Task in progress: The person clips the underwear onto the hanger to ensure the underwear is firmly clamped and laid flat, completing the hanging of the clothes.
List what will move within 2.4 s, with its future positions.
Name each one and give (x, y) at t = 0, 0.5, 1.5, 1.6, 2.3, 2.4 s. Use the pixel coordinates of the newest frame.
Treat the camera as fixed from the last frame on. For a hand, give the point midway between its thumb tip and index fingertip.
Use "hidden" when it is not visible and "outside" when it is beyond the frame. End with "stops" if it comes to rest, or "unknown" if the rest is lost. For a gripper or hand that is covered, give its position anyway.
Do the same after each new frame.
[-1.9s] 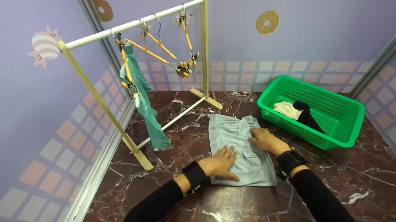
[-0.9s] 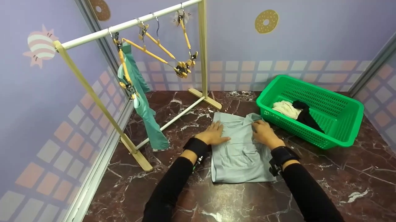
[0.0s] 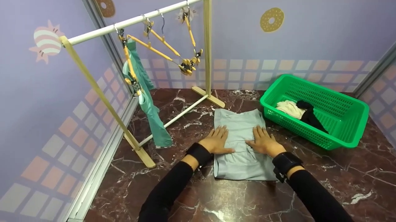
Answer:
left hand: (229, 137) (219, 134) (109, 102) (110, 103) (113, 106) (113, 106)
right hand: (248, 132) (243, 130) (228, 113) (226, 111) (193, 77) (188, 70)

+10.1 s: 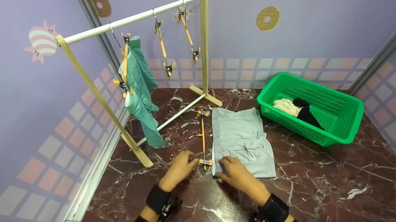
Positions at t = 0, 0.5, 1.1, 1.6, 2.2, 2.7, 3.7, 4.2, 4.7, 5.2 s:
left hand: (194, 156) (198, 158) (197, 158) (199, 157) (199, 157) (200, 158) (203, 159) (203, 159) (203, 159) (201, 156)
right hand: (216, 164) (217, 163) (216, 165) (215, 167) (221, 166) (217, 163) (218, 162) (215, 164) (216, 157) (216, 150)

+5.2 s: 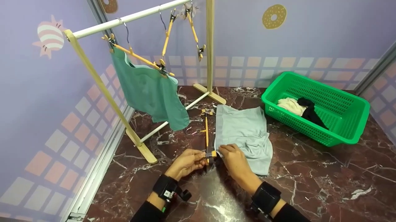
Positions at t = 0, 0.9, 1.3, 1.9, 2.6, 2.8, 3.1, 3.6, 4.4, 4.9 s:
light grey underwear: (243, 139) (240, 140) (240, 140) (240, 142) (239, 151) (239, 152) (239, 152) (237, 152) (233, 153) (233, 153)
orange clip hanger: (207, 131) (207, 131) (207, 132) (206, 134) (208, 145) stops
left hand: (205, 153) (204, 151) (205, 152) (203, 157) (204, 170) (204, 162) (203, 130) (207, 117) (198, 114) (201, 114)
right hand: (219, 147) (214, 149) (216, 151) (253, 175) (259, 188) (249, 176) (232, 141) (223, 114) (219, 116) (218, 118)

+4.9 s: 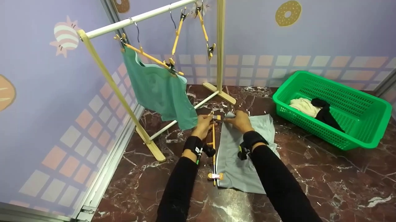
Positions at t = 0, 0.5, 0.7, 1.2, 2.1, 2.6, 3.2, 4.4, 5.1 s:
left hand: (210, 114) (214, 112) (215, 111) (216, 111) (216, 110) (217, 109) (219, 110) (214, 121) (193, 106)
right hand: (227, 117) (228, 113) (229, 117) (231, 113) (230, 112) (230, 111) (230, 107) (218, 138) (215, 165)

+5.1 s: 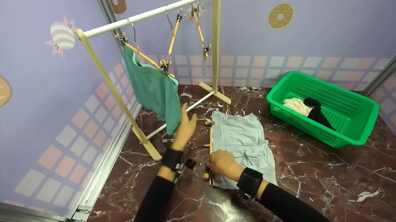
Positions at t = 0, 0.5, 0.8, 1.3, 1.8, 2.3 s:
light grey underwear: (241, 148) (239, 144) (232, 139) (204, 153) (188, 140) (188, 129)
orange clip hanger: (211, 146) (213, 135) (212, 124) (198, 118) (180, 109) (183, 92)
teal underwear on a clip hanger: (155, 91) (152, 96) (146, 84) stops
left hand: (189, 106) (173, 121) (162, 130) (111, 96) (123, 98) (124, 98)
right hand: (210, 163) (214, 150) (214, 139) (207, 137) (189, 128) (188, 112)

